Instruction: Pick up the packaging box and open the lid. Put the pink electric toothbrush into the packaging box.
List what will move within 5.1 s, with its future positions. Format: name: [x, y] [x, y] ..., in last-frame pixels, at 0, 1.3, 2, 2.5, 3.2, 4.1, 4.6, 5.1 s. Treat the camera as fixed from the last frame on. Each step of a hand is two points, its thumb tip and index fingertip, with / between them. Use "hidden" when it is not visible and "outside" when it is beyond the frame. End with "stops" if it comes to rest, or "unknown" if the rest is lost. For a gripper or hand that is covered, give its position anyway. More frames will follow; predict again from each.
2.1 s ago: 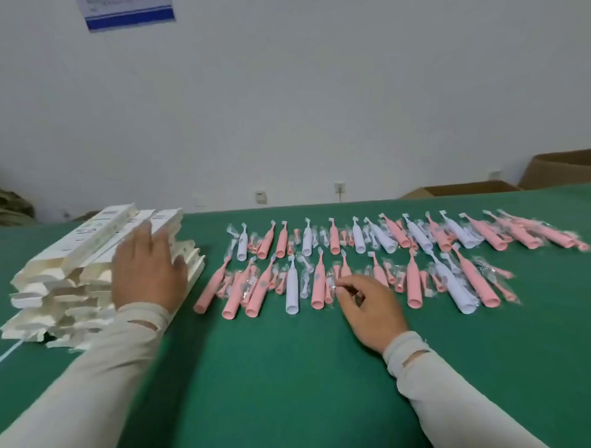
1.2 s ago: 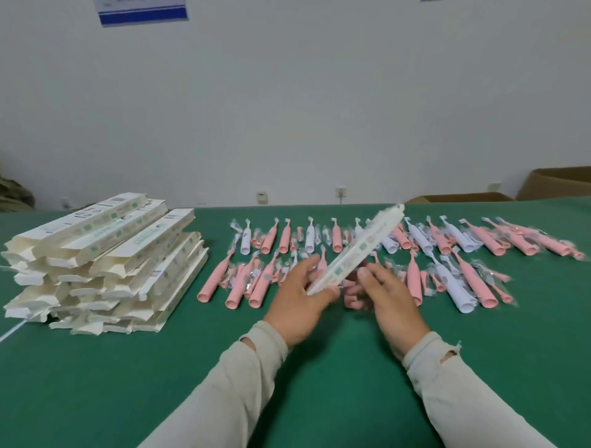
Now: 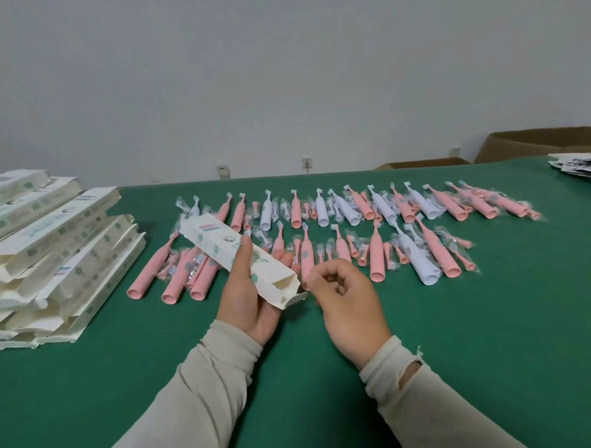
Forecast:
white toothbrush packaging box: [242, 259] [245, 261] [262, 261] [325, 257] [320, 262] [314, 254] [317, 252] [321, 253]
pink electric toothbrush: [439, 249] [439, 249] [439, 249] [439, 249] [439, 249] [439, 249] [439, 241] [461, 254]
left hand: [251, 237]/[274, 241] [256, 237]/[286, 247] [267, 238]/[295, 246] [312, 288]/[297, 252] [308, 290]/[294, 256] [300, 284]/[286, 249] [307, 281]/[287, 246] [309, 283]/[289, 246]
right hand: [307, 274]/[306, 277] [295, 290]/[291, 287] [295, 291]/[304, 283] [400, 222]/[367, 230] [377, 263]/[368, 244] [461, 229]/[464, 227] [439, 249]/[452, 244] [458, 261]/[476, 253]

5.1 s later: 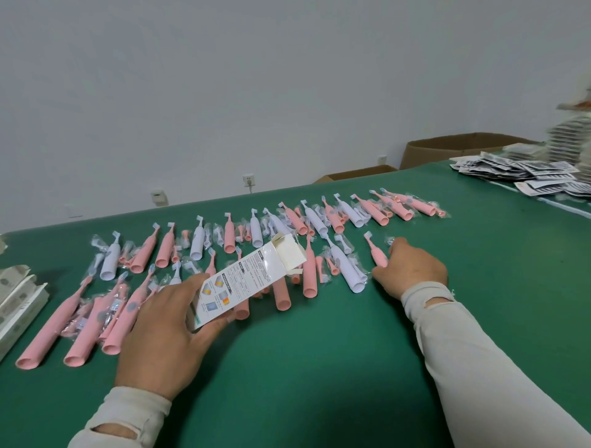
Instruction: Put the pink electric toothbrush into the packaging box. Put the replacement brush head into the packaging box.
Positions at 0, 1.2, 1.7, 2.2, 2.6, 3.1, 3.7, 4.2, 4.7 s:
white toothbrush packaging box: [243, 280] [242, 286] [239, 286] [243, 289] [241, 291] [244, 286] [252, 289] stops
pink electric toothbrush: [380, 259] [336, 249] [298, 263] [293, 275] hidden hidden hidden hidden hidden
wrapped pink replacement brush head: [381, 264] [381, 264] [381, 264] [381, 264] [381, 264] [404, 270] [318, 253] [311, 262] [304, 264]
left hand: [232, 315]/[212, 277] [227, 317]/[207, 280] [223, 314]/[204, 277] [228, 315]/[211, 279] [230, 319]/[211, 283] [232, 316]/[209, 278] [237, 317]/[216, 279] stops
right hand: [380, 265]/[394, 254] [321, 243]/[317, 254] [328, 245]/[331, 238] [295, 269]/[295, 260] [296, 283]/[273, 282] [407, 274]/[413, 269] [317, 249]/[321, 236] [299, 264]/[316, 245] [301, 265]/[312, 250]

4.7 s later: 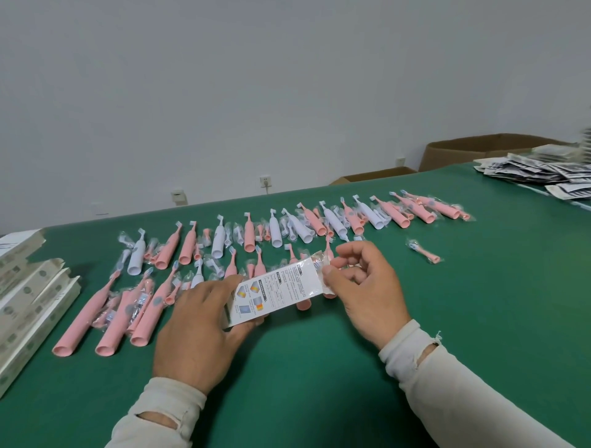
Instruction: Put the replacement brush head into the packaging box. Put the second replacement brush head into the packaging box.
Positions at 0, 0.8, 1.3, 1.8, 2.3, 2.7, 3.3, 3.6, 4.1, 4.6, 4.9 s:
wrapped pink replacement brush head: [425, 252] [421, 250] [421, 267] [339, 258] hidden hidden hidden hidden hidden hidden hidden
right hand: [324, 265]/[335, 251] [428, 253]/[432, 236] [430, 269]/[428, 261] [340, 246]/[348, 236] [314, 259]/[292, 266] [330, 293]/[312, 238] [320, 269]/[315, 245] [321, 270]/[308, 251] [325, 265]/[323, 248] [323, 265]/[320, 256] [323, 268]/[320, 259]

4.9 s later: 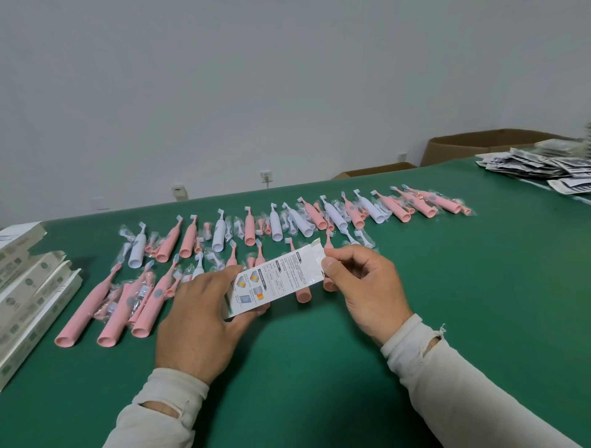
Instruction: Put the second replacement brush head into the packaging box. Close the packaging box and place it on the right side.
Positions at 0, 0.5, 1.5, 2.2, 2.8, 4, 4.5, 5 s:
white toothbrush packaging box: [274, 279] [275, 279] [287, 274] [356, 234] [514, 255] hidden hidden hidden
white toothbrush packaging box: [18, 239] [18, 239] [18, 239] [18, 239] [18, 239] [18, 239] outside [243, 233]
left hand: [265, 306]/[243, 269] [266, 305]/[244, 269] [256, 317]/[248, 269] [307, 327]/[286, 268] [293, 321]/[292, 296] [85, 301]/[74, 282] outside [191, 281]/[195, 288]
right hand: [323, 260]/[320, 251] [324, 261]/[321, 255] [339, 249]/[338, 248] [355, 257]/[356, 254] [443, 256]/[461, 249] [243, 302]/[238, 303] [241, 303]/[235, 308] [256, 263]/[241, 263]

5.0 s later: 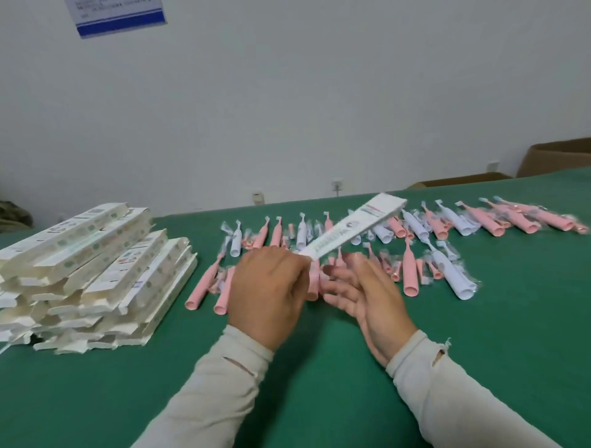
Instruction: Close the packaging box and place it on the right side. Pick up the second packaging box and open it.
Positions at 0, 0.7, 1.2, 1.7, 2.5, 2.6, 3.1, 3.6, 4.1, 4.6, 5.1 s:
white toothbrush packaging box: [349, 228] [312, 280] [275, 270] [265, 260] [275, 269] [274, 271] [279, 270] [291, 267] [335, 259] [333, 264] [336, 270]
left hand: [300, 265]/[302, 271] [313, 257]/[336, 261] [263, 252]/[285, 253] [281, 257]/[306, 261] [283, 262]/[322, 275] [281, 262]/[322, 273] [276, 252]/[323, 263] [293, 255]/[330, 258] [317, 293]/[301, 270] [313, 293]/[302, 271] [309, 299]/[303, 270]
right hand: [352, 256]/[335, 256] [328, 281]/[330, 304] [307, 311]/[321, 297] [306, 306]/[320, 296] [307, 304]/[311, 303] [307, 302]/[310, 301] [317, 311]/[319, 289] [323, 296]/[326, 295] [394, 239]/[374, 252] [394, 248]/[384, 244] [390, 252]/[392, 258]

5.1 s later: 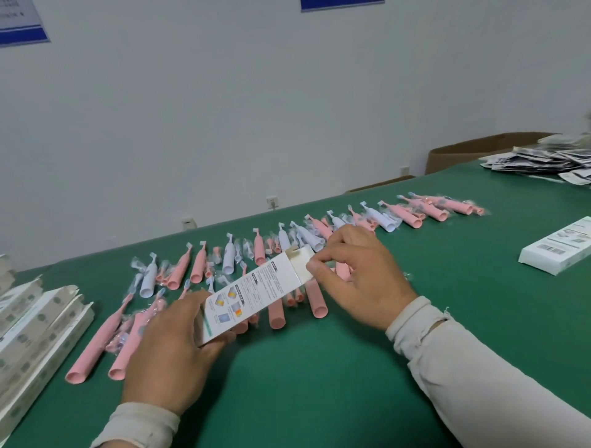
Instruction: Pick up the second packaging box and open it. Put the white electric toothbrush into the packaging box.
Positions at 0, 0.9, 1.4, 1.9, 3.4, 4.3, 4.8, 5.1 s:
white toothbrush packaging box: [256, 292] [263, 276] [256, 283] [258, 285] [251, 292] stops
white electric toothbrush: hidden hidden [375, 262] [391, 270] [337, 245] [305, 269] [308, 273] hidden
wrapped white replacement brush head: [373, 249] [373, 249] [373, 249] [393, 245] hidden [392, 249] stops
left hand: [231, 334]/[218, 300] [259, 309]/[230, 281] [249, 319]/[220, 302] [251, 320]/[219, 295] [243, 325]/[218, 293] stops
right hand: [310, 260]/[315, 266] [328, 244]/[319, 218] [373, 266]/[375, 256] [391, 267]/[403, 263] [327, 241]/[332, 242] [321, 253]/[315, 247] [317, 269]/[306, 265] [318, 265]/[306, 255]

